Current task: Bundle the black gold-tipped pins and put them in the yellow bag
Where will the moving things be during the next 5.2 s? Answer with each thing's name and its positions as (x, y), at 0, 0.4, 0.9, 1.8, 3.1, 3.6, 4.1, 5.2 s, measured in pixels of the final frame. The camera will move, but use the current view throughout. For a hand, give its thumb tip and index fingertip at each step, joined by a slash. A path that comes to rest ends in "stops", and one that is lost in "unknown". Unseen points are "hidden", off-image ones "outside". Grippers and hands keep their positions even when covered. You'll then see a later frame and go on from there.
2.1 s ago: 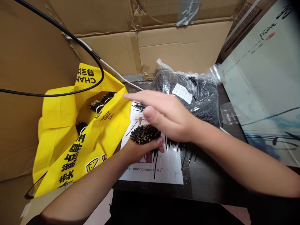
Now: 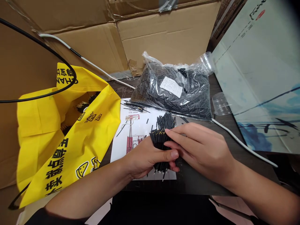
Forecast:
large bundle of black gold-tipped pins: (161, 145) (160, 145) (161, 144) (127, 116) (134, 128) (125, 122) (131, 127) (137, 130)
left hand: (181, 154)/(176, 155) (182, 155)/(176, 157) (181, 159)/(171, 162) (143, 110)/(137, 118) (152, 129)/(145, 139) (141, 120)/(138, 131) (149, 128)/(142, 140) (157, 132)/(146, 144)
right hand: (170, 143)/(166, 134) (169, 144)/(165, 132) (176, 145)/(165, 130) (148, 154)/(150, 156) (159, 115)/(159, 109) (151, 126)/(154, 128) (160, 110)/(159, 106) (157, 123)/(157, 124)

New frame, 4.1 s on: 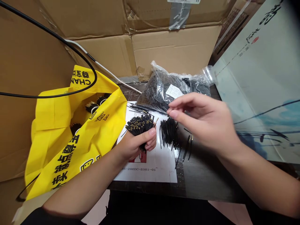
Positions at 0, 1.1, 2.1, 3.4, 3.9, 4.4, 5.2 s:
large bundle of black gold-tipped pins: (141, 128) (144, 130) (148, 129) (133, 119) (135, 121) (144, 129) (146, 132)
small bunch of black pins: hidden hidden hidden (174, 129) (174, 130) (178, 134) (164, 130)
left hand: (157, 129)/(150, 140) (163, 134)/(152, 145) (164, 131)/(153, 139) (146, 113)/(139, 123) (150, 116)/(143, 125) (159, 124)/(151, 137) (163, 131)/(156, 143)
right hand: (169, 114)/(168, 110) (165, 125)/(165, 126) (161, 121)/(162, 116) (176, 134)/(180, 140) (178, 136)/(182, 142) (175, 134)/(185, 142) (160, 133)/(161, 144)

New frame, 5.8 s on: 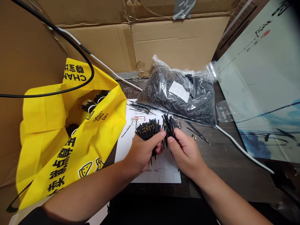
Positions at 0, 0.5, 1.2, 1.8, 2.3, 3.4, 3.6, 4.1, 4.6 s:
large bundle of black gold-tipped pins: (149, 132) (150, 131) (148, 129) (146, 129) (150, 130) (161, 138) stops
small bunch of black pins: (169, 129) (169, 127) (166, 127) (177, 124) hidden hidden hidden hidden hidden
left hand: (166, 131)/(159, 144) (167, 130)/(160, 143) (163, 128)/(157, 143) (163, 126)/(156, 140) (169, 131)/(157, 145) (178, 146)/(167, 155) (178, 145)/(166, 155) (178, 146)/(164, 155) (177, 144)/(168, 152)
right hand: (168, 137)/(169, 146) (166, 135)/(165, 142) (167, 134)/(169, 145) (178, 131)/(180, 138) (177, 134)/(180, 128) (174, 131)/(178, 134) (175, 132)/(177, 136) (173, 136)/(176, 139) (174, 131)/(176, 135)

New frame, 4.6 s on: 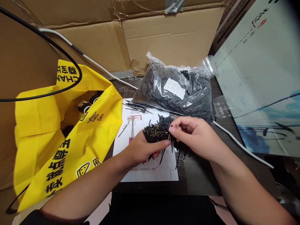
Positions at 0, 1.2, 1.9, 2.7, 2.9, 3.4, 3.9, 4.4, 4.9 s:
large bundle of black gold-tipped pins: (156, 134) (158, 137) (157, 135) (157, 135) (157, 135) (152, 131) (148, 132) (149, 132) (138, 125)
left hand: (172, 143)/(163, 151) (171, 144)/(163, 146) (171, 144)/(165, 145) (170, 141)/(164, 142) (170, 141)/(165, 139) (166, 135)/(161, 135) (164, 127)/(162, 135) (165, 131)/(161, 140) (151, 120)/(147, 135)
right hand: (168, 129)/(171, 133) (168, 130)/(171, 137) (167, 130)/(169, 133) (167, 128)/(169, 132) (168, 127)/(170, 132) (185, 112)/(186, 118) (158, 131)/(164, 136) (155, 125)/(160, 131) (155, 145)/(157, 152)

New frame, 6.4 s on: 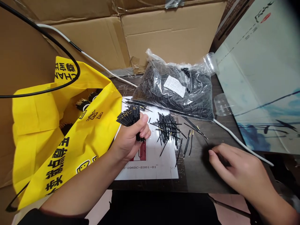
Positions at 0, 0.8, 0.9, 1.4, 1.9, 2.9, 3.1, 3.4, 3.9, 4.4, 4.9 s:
large bundle of black gold-tipped pins: (131, 119) (134, 120) (135, 120) (144, 129) (146, 131) (145, 126) (145, 126) (142, 128) stops
left hand: (150, 115)/(140, 126) (151, 114)/(143, 126) (150, 114)/(144, 127) (158, 124)/(155, 137) (163, 129)/(155, 144) (164, 130)/(155, 134) (158, 128)/(155, 135) (151, 117)/(154, 132) (149, 114)/(153, 130) (135, 113)/(152, 132) (142, 116)/(154, 123)
right hand: (209, 154)/(214, 158) (179, 133)/(181, 135) (182, 133)/(183, 136) (162, 140)/(163, 147) (166, 128)/(166, 129) (154, 140)/(150, 134) (154, 137)/(151, 133) (154, 137)/(152, 137) (150, 138)/(147, 132) (150, 137)/(146, 129) (149, 137)/(147, 140)

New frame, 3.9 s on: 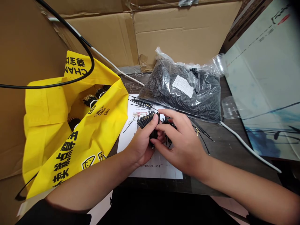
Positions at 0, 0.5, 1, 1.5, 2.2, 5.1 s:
large bundle of black gold-tipped pins: (148, 125) (151, 125) (150, 124) (144, 118) (152, 131) hidden
left hand: (158, 113)/(161, 129) (145, 110)/(160, 131) (151, 113)/(161, 122) (159, 114)/(158, 122) (170, 132)/(161, 127) unknown
right hand: (158, 137)/(155, 131) (157, 135)/(154, 127) (157, 135)/(154, 138) (157, 135)/(154, 136) (166, 144)/(163, 121) (110, 146)/(118, 126)

